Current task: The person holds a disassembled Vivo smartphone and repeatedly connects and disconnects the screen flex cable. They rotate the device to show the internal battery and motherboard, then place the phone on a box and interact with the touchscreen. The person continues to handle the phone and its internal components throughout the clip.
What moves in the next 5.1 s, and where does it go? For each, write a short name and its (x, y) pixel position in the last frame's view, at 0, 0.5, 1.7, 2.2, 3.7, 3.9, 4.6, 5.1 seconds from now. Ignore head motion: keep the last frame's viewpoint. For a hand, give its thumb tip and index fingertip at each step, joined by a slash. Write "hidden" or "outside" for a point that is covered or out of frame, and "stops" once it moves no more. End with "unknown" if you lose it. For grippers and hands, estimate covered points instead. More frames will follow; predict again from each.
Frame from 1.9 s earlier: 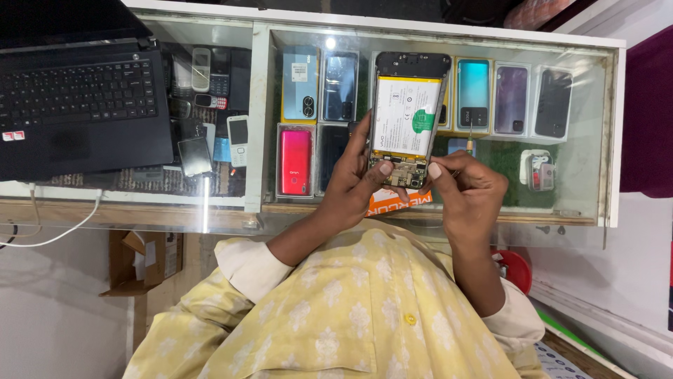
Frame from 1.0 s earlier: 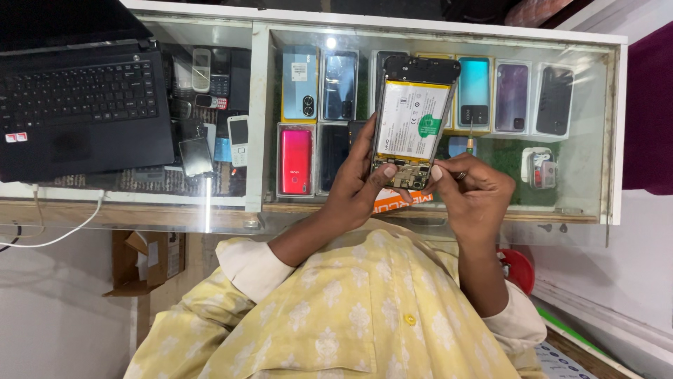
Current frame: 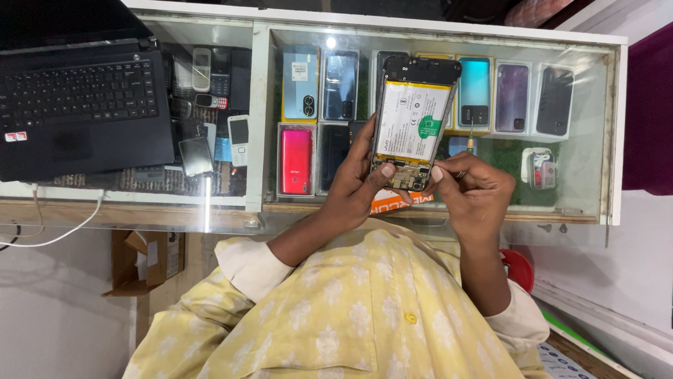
disassembled Vivo smartphone: (413, 124) (412, 125) (405, 125) (403, 123) (399, 125) (393, 131) (297, 185) (395, 116)
left hand: (392, 165)/(384, 112) (391, 165)/(384, 112) (384, 161)/(377, 112) (384, 160)/(374, 110) (382, 165)/(371, 111) (372, 174)/(363, 113) (289, 228)/(318, 135) (370, 169)/(356, 102)
right hand: (435, 169)/(436, 166) (434, 170)/(436, 166) (426, 171)/(428, 167) (426, 168)/(427, 166) (425, 174)/(427, 171) (424, 201)/(432, 194) (378, 286)/(381, 274) (424, 205)/(436, 169)

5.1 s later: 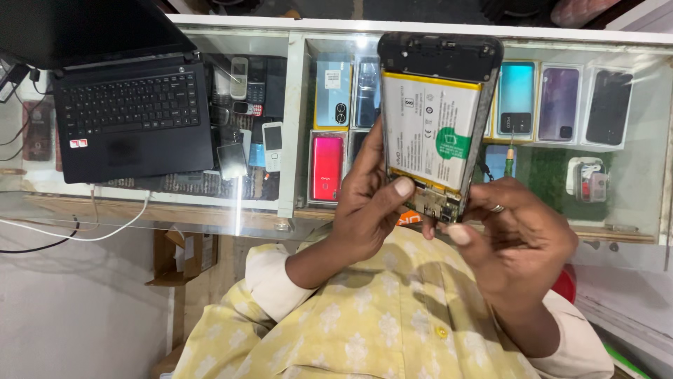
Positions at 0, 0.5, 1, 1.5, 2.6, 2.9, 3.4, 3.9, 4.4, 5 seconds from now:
disassembled Vivo smartphone: (431, 132) (422, 132) (423, 127) (426, 151) (410, 216) (403, 219) (395, 204) (405, 202) stops
left hand: (403, 184)/(390, 115) (404, 181)/(388, 118) (407, 185)/(396, 120) (426, 192)/(423, 130) (423, 171)/(440, 175) (428, 167)/(441, 208) (385, 140)/(419, 175) (394, 157)/(424, 160) (412, 163)/(431, 149) (397, 148)/(416, 166)
right hand: (460, 225)/(473, 188) (442, 210)/(469, 184) (444, 198)/(462, 178) (452, 186)/(464, 173) (458, 190)/(455, 179) (437, 199)/(446, 162) (430, 184)/(431, 175) (416, 181)/(418, 171) (424, 177)/(418, 168) (426, 176)/(424, 167)

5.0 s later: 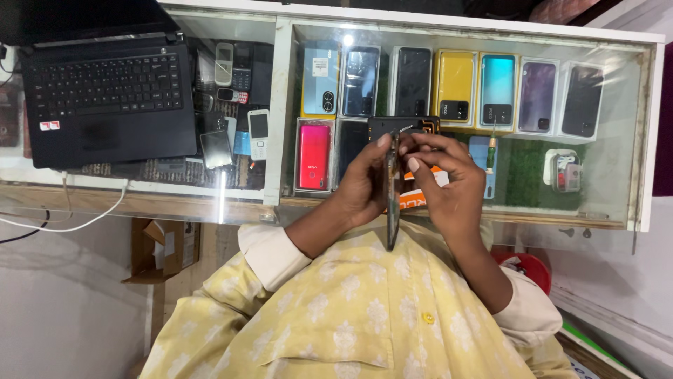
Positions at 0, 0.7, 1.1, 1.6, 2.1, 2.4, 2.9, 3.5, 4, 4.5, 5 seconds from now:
left hand: (385, 132)/(403, 152) (393, 137)/(397, 151) (403, 137)/(410, 144) (413, 144)/(411, 149) (406, 149)/(407, 152) (408, 152)/(410, 155) (408, 171)/(409, 159) (408, 181)/(407, 160) (394, 207)/(405, 173) stops
right hand: (413, 161)/(411, 152) (420, 169)/(417, 158) (417, 170)/(413, 164) (422, 173)/(420, 165) (413, 180)/(412, 174) (415, 184)/(415, 177) (412, 195)/(412, 189) (411, 200)/(412, 193) (400, 220)/(408, 212) stops

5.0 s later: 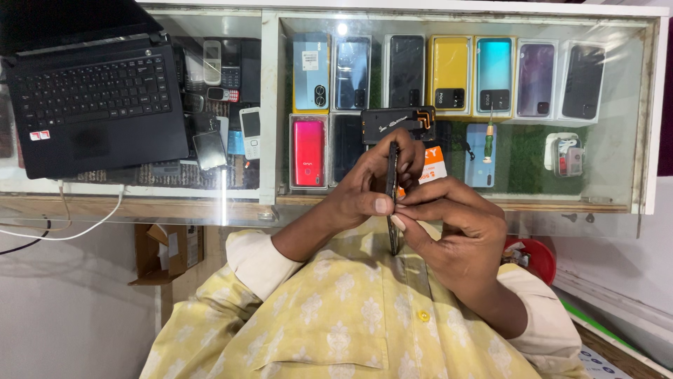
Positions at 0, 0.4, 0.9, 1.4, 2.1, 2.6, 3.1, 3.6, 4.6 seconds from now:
disassembled Vivo smartphone: (393, 196) (395, 194) (396, 195) (399, 193) (405, 196) (409, 199) (409, 199) (409, 190) (435, 179)
left hand: (389, 204)/(399, 168) (396, 199)/(400, 166) (403, 193)/(401, 162) (407, 183)/(401, 159) (425, 173)/(422, 157) (431, 175)/(427, 160) (431, 174)/(427, 160) (433, 149)/(435, 139) (417, 157)/(426, 145)
right hand: (398, 216)/(402, 207) (402, 212)/(407, 202) (407, 205)/(410, 196) (411, 199)/(412, 191) (425, 194)/(430, 188) (428, 198)/(432, 190) (429, 195)/(434, 189) (437, 174)/(440, 173) (436, 207)/(436, 180)

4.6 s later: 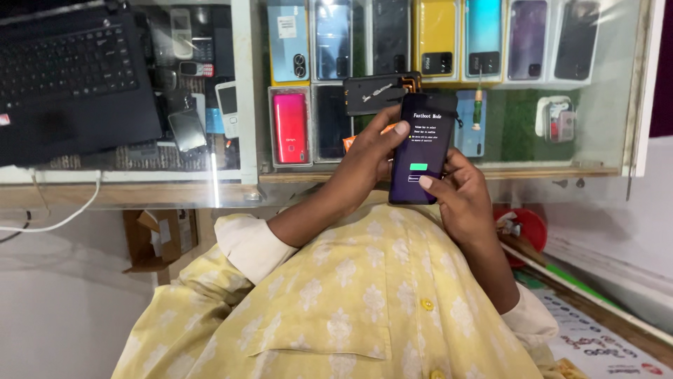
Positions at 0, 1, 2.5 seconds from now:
disassembled Vivo smartphone: (423, 149) (468, 206) outside
left hand: (403, 126)/(412, 114) (442, 200)/(462, 159) (469, 378)/(488, 351)
right hand: (424, 179)/(425, 150) (497, 229)/(478, 209) outside

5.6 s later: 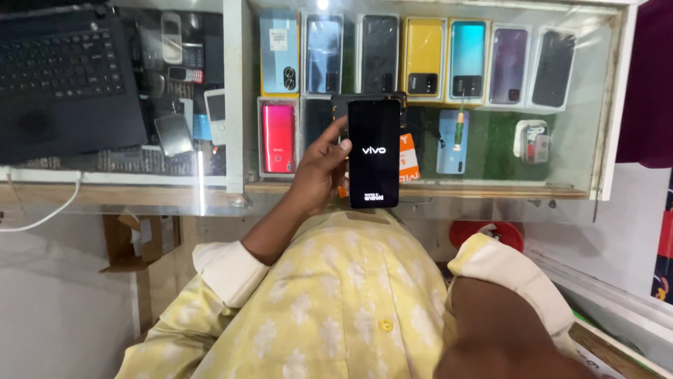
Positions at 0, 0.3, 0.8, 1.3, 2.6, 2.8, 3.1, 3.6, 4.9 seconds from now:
disassembled Vivo smartphone: (374, 154) (357, 155) (349, 151) (333, 162) (331, 136) (326, 138) stops
orange and white Mercury box: (404, 160) (404, 160) (380, 156) (340, 126) (325, 136) stops
left hand: (350, 139)/(355, 114) (339, 138)/(343, 114) (331, 134)/(334, 110) (317, 141)/(318, 116) (322, 109)/(311, 94) (306, 114)/(293, 88) (296, 129)/(289, 103) (306, 132)/(302, 108) (311, 133)/(309, 111)

